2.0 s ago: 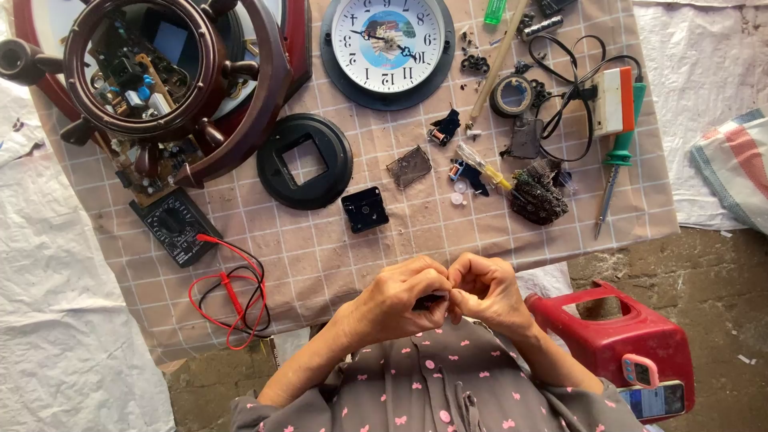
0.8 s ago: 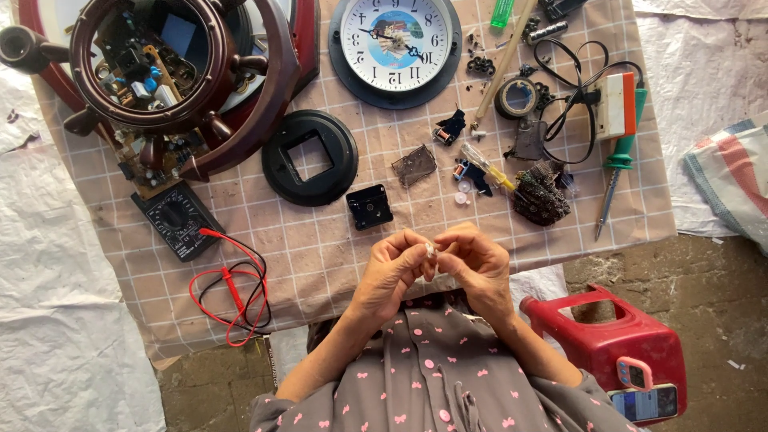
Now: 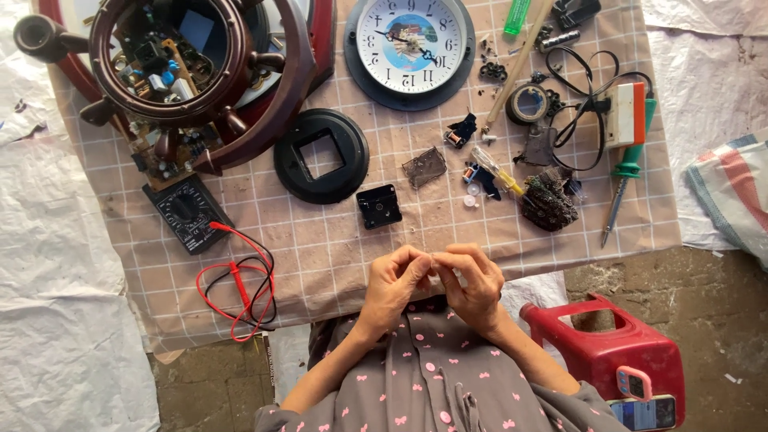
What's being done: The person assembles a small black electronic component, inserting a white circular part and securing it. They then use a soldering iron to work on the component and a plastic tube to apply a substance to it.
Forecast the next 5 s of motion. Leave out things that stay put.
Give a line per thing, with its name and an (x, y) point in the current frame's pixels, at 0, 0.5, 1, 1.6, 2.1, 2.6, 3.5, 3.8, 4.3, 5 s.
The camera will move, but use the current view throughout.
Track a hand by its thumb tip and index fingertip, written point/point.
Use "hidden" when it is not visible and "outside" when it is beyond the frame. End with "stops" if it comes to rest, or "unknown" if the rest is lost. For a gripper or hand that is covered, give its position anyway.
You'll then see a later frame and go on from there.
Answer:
black square clock movement case: (379, 206) (379, 206) (389, 204) (398, 213) (407, 220) (417, 226) (421, 226) (425, 221) (426, 224) (413, 236)
small white plastic gear: (427, 248) (402, 225) (417, 230) (464, 219) (445, 232) (422, 234) (420, 230) (419, 229) (423, 228) (420, 236)
left hand: (431, 256)/(433, 267) (353, 226)/(341, 200) (382, 217)/(369, 188) (393, 231)/(376, 194) (405, 240)/(383, 200) (422, 249)/(397, 209) (424, 252)/(404, 214) (418, 241)/(401, 205) (417, 241)/(407, 212) (410, 239)/(415, 203)
right hand: (436, 261)/(436, 256) (416, 220)/(413, 220) (425, 224)/(421, 220) (469, 217)/(460, 215) (451, 226)/(452, 224) (428, 231)/(431, 227) (421, 228)/(422, 229) (432, 229)/(428, 223) (434, 233)/(435, 212) (430, 236)/(440, 218)

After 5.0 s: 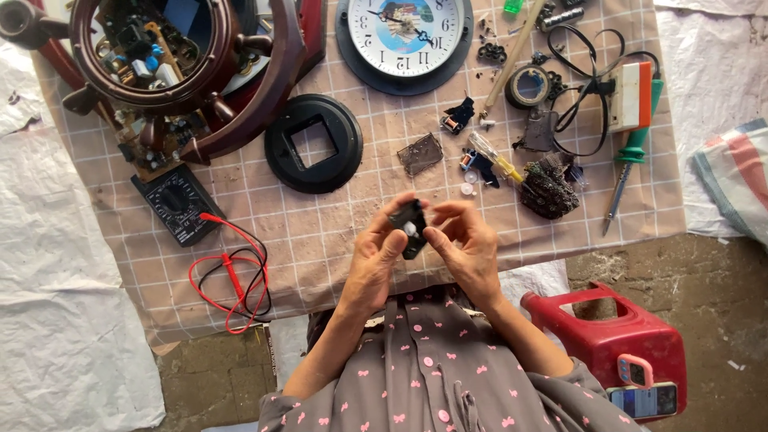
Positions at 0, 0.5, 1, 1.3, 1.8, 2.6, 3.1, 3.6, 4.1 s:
black square clock movement case: (408, 228) (424, 234) (423, 241) (421, 248) (419, 252) (365, 220) (365, 221) (342, 222) (359, 227)
small white plastic gear: (410, 228) hidden hidden hidden hidden (458, 172) (460, 171) (452, 170) (452, 170)
dark patterned cloth wad: (550, 187) (550, 187) (550, 187) (550, 187) (550, 187) (550, 187) (550, 187) (551, 193) (531, 243)
left hand: (402, 231)/(408, 193) (436, 263)/(426, 207) (430, 265)/(424, 212) (423, 263)/(424, 216) (417, 265)/(425, 219) (345, 216)/(370, 192) (345, 217)/(369, 193) (312, 219)/(349, 188) (321, 221)/(370, 190)
right hand: (424, 227)/(434, 209) (422, 243)/(427, 233) (426, 248)/(428, 244) (424, 254)/(426, 248) (420, 256)/(424, 254) (458, 174)/(462, 173) (456, 174)/(464, 166) (553, 204)/(573, 196) (544, 236)/(554, 239)

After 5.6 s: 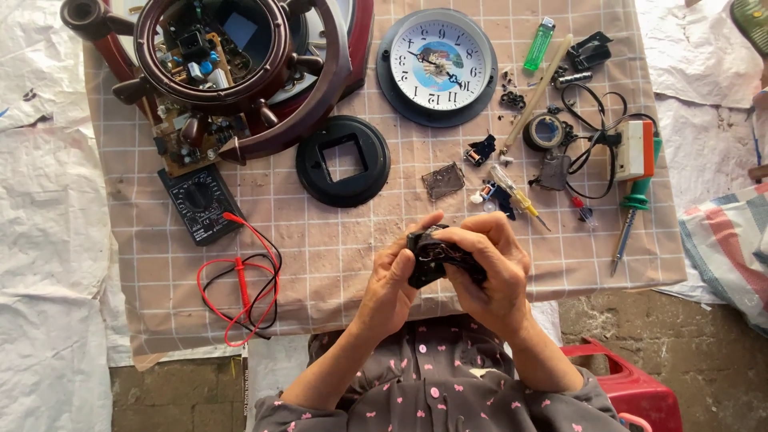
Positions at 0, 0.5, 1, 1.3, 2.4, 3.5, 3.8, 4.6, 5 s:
dark patterned cloth wad: (456, 254) (477, 231) (462, 254) (460, 255) (443, 254) (443, 245) (477, 247) (472, 245) (467, 254)
left hand: (407, 248)/(434, 213) (392, 251)/(423, 219) (407, 257)/(437, 226) (409, 261)/(436, 228) (410, 260)/(434, 239) (407, 251)/(433, 235) (398, 255)/(428, 226) (400, 264)/(424, 232) (441, 266)/(428, 224)
right hand: (445, 252)/(439, 234) (463, 232)/(463, 221) (443, 246)/(444, 237) (450, 249)/(442, 235) (436, 255)/(426, 240) (439, 247)/(434, 231) (463, 243)/(463, 229) (470, 239)/(467, 231) (458, 255)/(453, 243)

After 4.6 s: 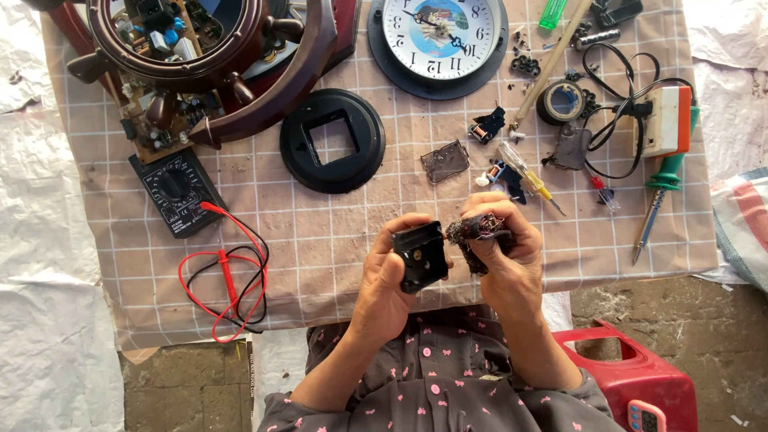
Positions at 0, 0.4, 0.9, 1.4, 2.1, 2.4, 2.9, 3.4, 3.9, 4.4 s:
black square clock movement case: (420, 256) (429, 241) (412, 248) (407, 244) (414, 272) (415, 319) (397, 267) (447, 270) (355, 246) (404, 260)
dark patterned cloth wad: (478, 238) (471, 248) (472, 242) (461, 244) (522, 254) (516, 275) (582, 206) (574, 206) (552, 255) (553, 176)
thin metal contact strip: hidden hidden hidden hidden hidden hidden (481, 253) (486, 269) (445, 251) (406, 234)
left hand: (394, 262)/(422, 222) (441, 263)/(426, 213) (404, 265)/(402, 215) (400, 262)/(399, 214) (394, 266)/(420, 241) (406, 310)/(436, 295) (376, 255)/(411, 238) (486, 268)/(490, 257) (362, 216)/(374, 222) (411, 238)/(411, 240)
right hand: (475, 232)/(472, 221) (460, 251)/(455, 236) (472, 234)/(468, 223) (459, 237)/(456, 228) (537, 253)/(525, 239) (511, 276)/(504, 267) (585, 208)/(579, 219) (581, 212)/(573, 222) (551, 256)/(545, 251) (530, 184)/(563, 152)

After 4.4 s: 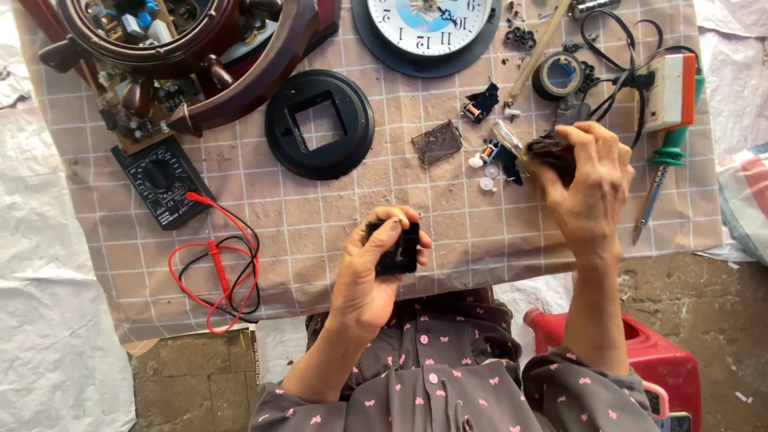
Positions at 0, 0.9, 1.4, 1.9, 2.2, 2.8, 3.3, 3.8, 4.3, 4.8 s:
black square clock movement case: (395, 247) (420, 255) (426, 257) (428, 260) (430, 262) (435, 266) (419, 264) (414, 258) (422, 263) (414, 250)
thin metal contact strip: (397, 221) (433, 243) (423, 242) (428, 241) (431, 241) (428, 243) (425, 245) hidden hidden hidden
left hand: (402, 225)/(402, 227) (380, 221)/(437, 211) (384, 233)/(440, 205) (412, 242)/(435, 210) (403, 241)/(435, 209) (406, 248)/(440, 214) (384, 251)/(422, 219) (364, 253)/(425, 215) (408, 246)/(435, 219) (399, 246)/(417, 221)
right hand: (528, 165)/(561, 129) (458, 234)/(458, 234) (443, 233)/(447, 233) (448, 241)/(442, 234) (467, 240)/(469, 235) (456, 243)/(454, 244) (442, 246)/(451, 245) (437, 231)/(453, 243) (452, 224)/(448, 244) (430, 234)/(437, 226)

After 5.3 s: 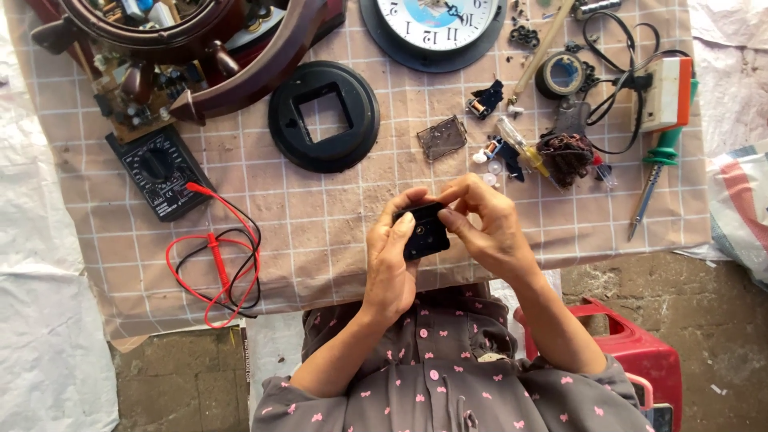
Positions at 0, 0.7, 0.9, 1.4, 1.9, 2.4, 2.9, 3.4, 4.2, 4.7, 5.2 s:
black square clock movement case: (424, 232) (427, 237) (429, 241) (434, 245) (436, 254) (429, 252) (434, 260) (428, 251) (427, 252) (429, 252) (432, 248)
thin metal contact strip: hidden hidden hidden hidden hidden (435, 244) (432, 234) (465, 233) (423, 242) hidden hidden
left hand: (406, 215)/(419, 192) (396, 216)/(425, 192) (400, 218)/(426, 193) (405, 219)/(438, 196) (401, 230)/(438, 200) (394, 228)/(430, 198) (402, 228)/(447, 201) (393, 221)/(436, 205) (394, 222)/(439, 206) (421, 230)/(434, 202) (426, 230)/(439, 207)
right hand: (439, 213)/(440, 202) (467, 218)/(447, 214) (461, 221)/(444, 221) (480, 221)/(467, 220) (470, 237)/(450, 236) (464, 236)/(455, 237) (445, 228)/(440, 234) (460, 230)/(464, 225) (449, 237)/(436, 241) (445, 235)/(436, 234) (462, 222)/(461, 201)

